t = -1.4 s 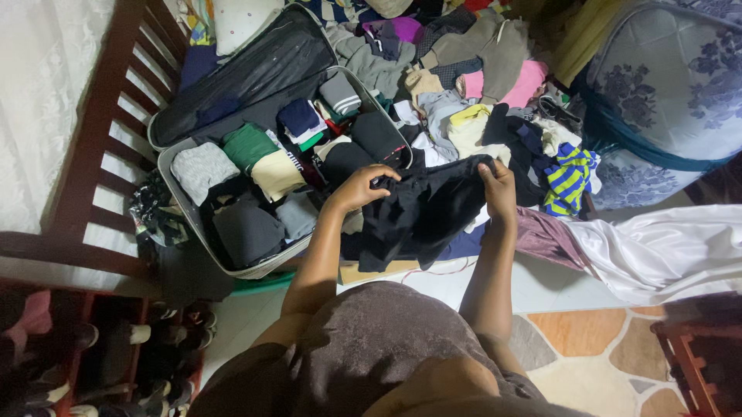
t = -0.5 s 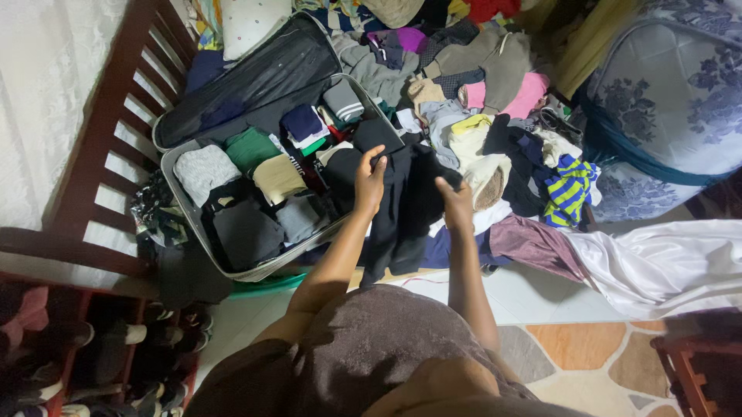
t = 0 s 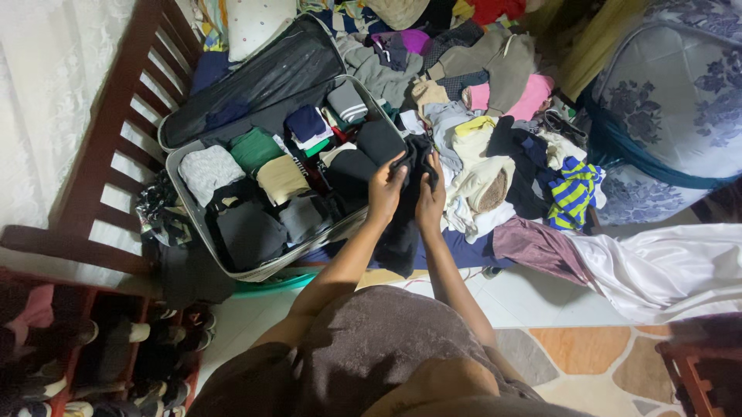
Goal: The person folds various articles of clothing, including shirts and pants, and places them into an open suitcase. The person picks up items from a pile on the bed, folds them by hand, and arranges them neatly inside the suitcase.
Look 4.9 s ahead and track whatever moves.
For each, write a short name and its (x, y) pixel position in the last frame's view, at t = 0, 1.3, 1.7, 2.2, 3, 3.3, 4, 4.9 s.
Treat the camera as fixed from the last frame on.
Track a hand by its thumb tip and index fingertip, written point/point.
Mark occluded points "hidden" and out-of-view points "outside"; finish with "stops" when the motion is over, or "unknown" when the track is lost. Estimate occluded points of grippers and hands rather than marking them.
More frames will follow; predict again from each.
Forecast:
black shorts: (406, 206) (397, 209) (397, 213) (411, 209) (425, 168) (421, 168) (410, 176) (396, 185)
left hand: (405, 165)/(404, 153) (405, 154)/(401, 140) (395, 156)/(405, 155) (427, 170)/(421, 155) (431, 205)/(413, 158) (423, 194)/(397, 166) (402, 183)/(394, 165) (436, 192)/(421, 158)
right hand: (426, 174)/(433, 157) (416, 182)/(424, 162) (415, 187)/(417, 165) (440, 176)/(441, 164) (456, 159)/(436, 152) (448, 167)/(426, 156) (426, 188)/(452, 182) (423, 189)/(421, 175)

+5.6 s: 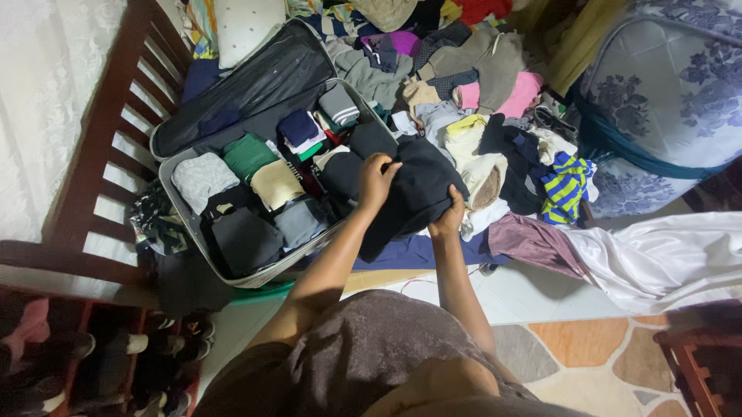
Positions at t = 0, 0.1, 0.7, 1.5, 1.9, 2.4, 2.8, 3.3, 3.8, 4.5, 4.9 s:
black shorts: (415, 189) (412, 189) (402, 202) (408, 181) (395, 174) (376, 170) (380, 173) (388, 176) (406, 178) (406, 175) (389, 170)
left hand: (401, 163)/(390, 163) (393, 161)/(384, 166) (395, 156)/(385, 153) (397, 177)/(371, 156) (365, 175)/(390, 166) (339, 173)/(374, 159) (342, 175)/(376, 157) (364, 165)/(393, 151) (441, 192)/(431, 158) (370, 177)/(394, 166) (357, 171)/(386, 163)
right hand: (454, 187)/(444, 177) (454, 187)/(442, 178) (448, 184)/(435, 178) (449, 179)/(432, 168) (426, 190)/(411, 177) (387, 187)/(416, 161) (362, 178)/(380, 145) (402, 162)/(408, 147) (444, 182)/(427, 157) (422, 178)/(407, 165) (413, 168)/(404, 165)

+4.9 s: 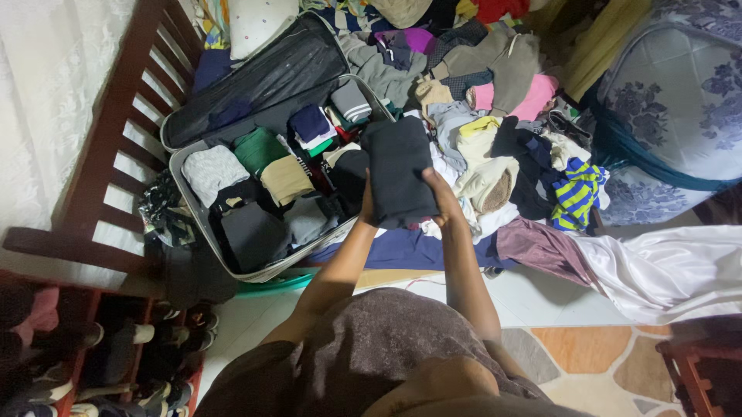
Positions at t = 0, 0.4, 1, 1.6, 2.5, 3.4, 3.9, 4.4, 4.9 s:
black shorts: (401, 171) (404, 176) (400, 183) (416, 187) (427, 184) (410, 180) (411, 188) (421, 191) (416, 198)
left hand: (369, 170)/(398, 164) (366, 170)/(398, 165) (369, 171)/(407, 166) (442, 181)/(430, 152) (440, 194)/(446, 174) (387, 178)/(399, 174) (387, 178)/(405, 179) (408, 187)/(416, 185) (403, 197)/(409, 194)
right hand: (427, 171)/(417, 167) (426, 177)/(414, 176) (405, 177)/(424, 158) (437, 184)/(426, 166) (444, 189)/(432, 171) (445, 174)/(428, 177) (430, 177)/(433, 178) (443, 183)/(434, 181) (436, 187)/(427, 189)

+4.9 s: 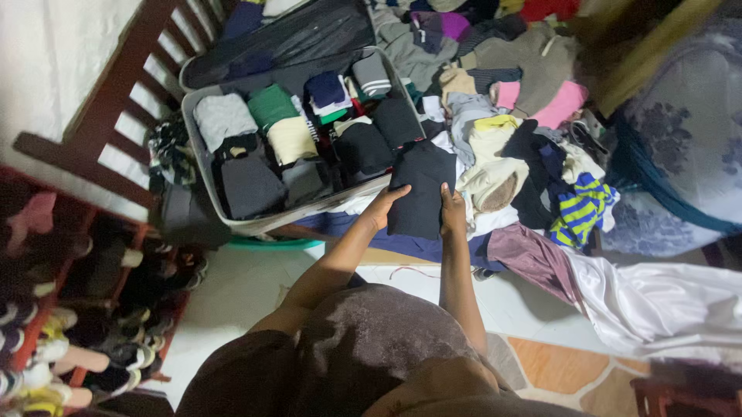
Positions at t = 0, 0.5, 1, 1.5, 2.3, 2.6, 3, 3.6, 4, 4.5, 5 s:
black shorts: (421, 189) (418, 160) (341, 123) (251, 95) (250, 113) (247, 116) (249, 113) (238, 109) stops
left hand: (409, 186)/(416, 185) (390, 175)/(394, 170) (321, 137)/(323, 133) (249, 96)/(241, 94) (263, 124)/(252, 105) (259, 125)/(248, 106) (256, 124)/(250, 108) (272, 107)/(275, 103) (320, 129)/(324, 127) (369, 168)/(374, 167) (386, 171)/(390, 173)
right hand: (444, 183)/(435, 184) (437, 175)/(433, 170) (352, 149)/(353, 145) (363, 166)/(359, 162) (370, 187)/(366, 183) (371, 188)/(365, 185) (354, 183)/(348, 178) (353, 182)/(356, 177) (388, 182)/(389, 181) (413, 192)/(414, 190) (448, 184)/(445, 184)

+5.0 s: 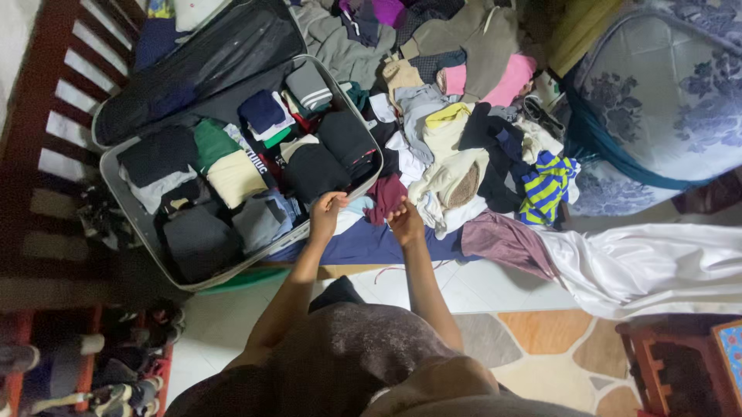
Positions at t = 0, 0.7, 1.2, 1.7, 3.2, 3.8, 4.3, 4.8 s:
light gray garment: (419, 109) (419, 109) (419, 109) (427, 99) (359, 157) (370, 203) (381, 220) (378, 212)
left hand: (339, 197)/(345, 196) (369, 175)/(373, 176) (382, 167)/(386, 168) (385, 163)/(390, 162) (337, 122)/(354, 122) (373, 179)/(370, 163) (373, 189)/(383, 180) (360, 183)/(366, 194)
right hand: (407, 197)/(404, 198) (418, 165)/(415, 167) (410, 156)/(417, 139) (424, 141)/(427, 142) (357, 187)/(369, 155) (380, 165)/(395, 139) (397, 175)/(411, 150) (415, 179)/(410, 165)

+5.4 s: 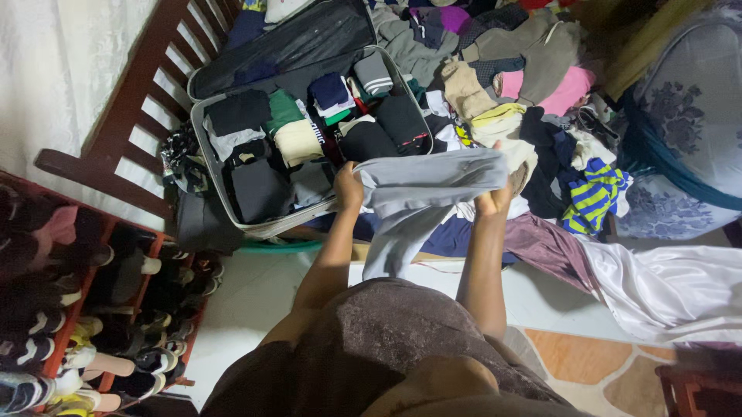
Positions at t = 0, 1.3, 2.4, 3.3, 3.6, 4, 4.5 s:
light gray garment: (417, 191) (424, 197) (418, 205) (402, 189) (419, 186) (410, 197) (404, 189)
left hand: (358, 171)/(358, 166) (423, 176)/(411, 168) (420, 181)/(423, 180) (368, 163)/(367, 165) (414, 182)/(403, 173) (396, 160)/(406, 160) (407, 167)/(406, 161)
right hand: (500, 156)/(495, 143) (428, 161)/(419, 164) (409, 175)/(401, 173) (472, 153)/(472, 150) (448, 155)/(448, 147) (424, 168)/(431, 153) (431, 154)/(436, 137)

